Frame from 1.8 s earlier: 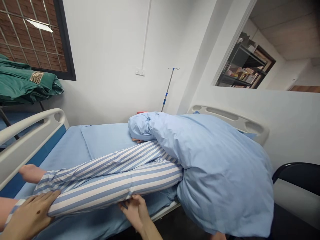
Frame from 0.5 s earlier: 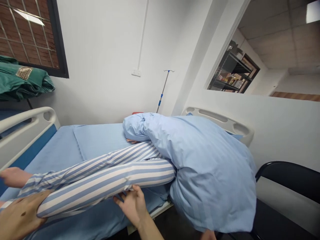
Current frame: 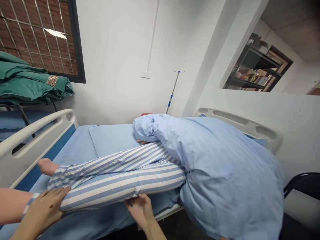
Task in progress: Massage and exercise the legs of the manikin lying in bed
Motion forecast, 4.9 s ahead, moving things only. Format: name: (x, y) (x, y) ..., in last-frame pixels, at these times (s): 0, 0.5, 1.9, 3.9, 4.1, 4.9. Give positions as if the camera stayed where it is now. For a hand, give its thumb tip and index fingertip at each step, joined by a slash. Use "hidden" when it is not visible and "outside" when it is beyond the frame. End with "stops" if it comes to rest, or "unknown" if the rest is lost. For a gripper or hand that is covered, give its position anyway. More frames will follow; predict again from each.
manikin leg in striped pajamas: (118, 187) (129, 171) (117, 198) (119, 197) stops
left hand: (59, 204)/(70, 188) (94, 195)/(97, 183) (52, 222)/(72, 202) (65, 175)/(70, 180) (67, 179)/(67, 183) (0, 218)/(21, 209)
right hand: (140, 195)/(139, 193) (154, 175)/(153, 172) (128, 204)/(129, 207) (63, 182)/(67, 179) (65, 181)/(66, 177) (68, 184)/(69, 181)

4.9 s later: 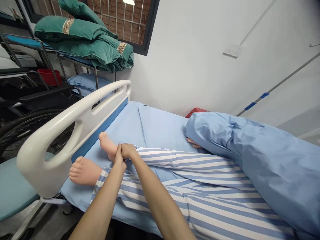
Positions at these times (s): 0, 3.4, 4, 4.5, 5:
manikin leg in striped pajamas: (171, 201) (168, 207) (168, 206) (170, 210) (170, 203)
left hand: (78, 161)/(90, 160) (107, 176)/(113, 185) (106, 181)/(109, 189) (107, 177)/(112, 186) (110, 174)/(113, 182)
right hand: (120, 153)/(120, 151) (105, 186)/(107, 175) (106, 186)/(108, 176) (104, 188)/(107, 175) (102, 192)/(104, 174)

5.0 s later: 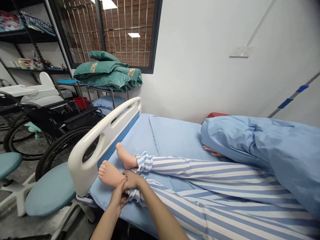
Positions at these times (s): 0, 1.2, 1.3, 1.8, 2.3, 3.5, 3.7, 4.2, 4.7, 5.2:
manikin leg in striped pajamas: (185, 211) (191, 208) (191, 208) (191, 208) (191, 208) (191, 208) (191, 208) (191, 208) (187, 217) (189, 218)
left hand: (126, 178)/(130, 187) (122, 152)/(117, 144) (121, 150)/(119, 145) (123, 145)/(122, 145) (120, 147)/(120, 148) unknown
right hand: (121, 194)/(122, 179) (122, 169)/(123, 153) (123, 169)/(125, 152) (125, 166)/(128, 157) (124, 169)/(128, 157) (125, 168)/(128, 158) (125, 167)/(128, 158) (125, 169)/(131, 156) (118, 196)/(123, 178) (118, 196)/(124, 179)

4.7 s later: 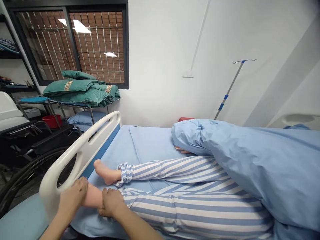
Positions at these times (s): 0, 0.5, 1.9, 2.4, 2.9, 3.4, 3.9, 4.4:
left hand: (84, 183)/(85, 181) (91, 177)/(89, 181) (85, 181)/(81, 181) (88, 177)/(87, 180) (92, 178)/(89, 182) (104, 169)/(102, 173) (105, 169)/(101, 177) unknown
right hand: (100, 212)/(105, 192) (100, 211)/(105, 193) (99, 212)/(105, 194) (100, 212)/(105, 195) (101, 190)/(104, 179) (104, 182)/(109, 172) stops

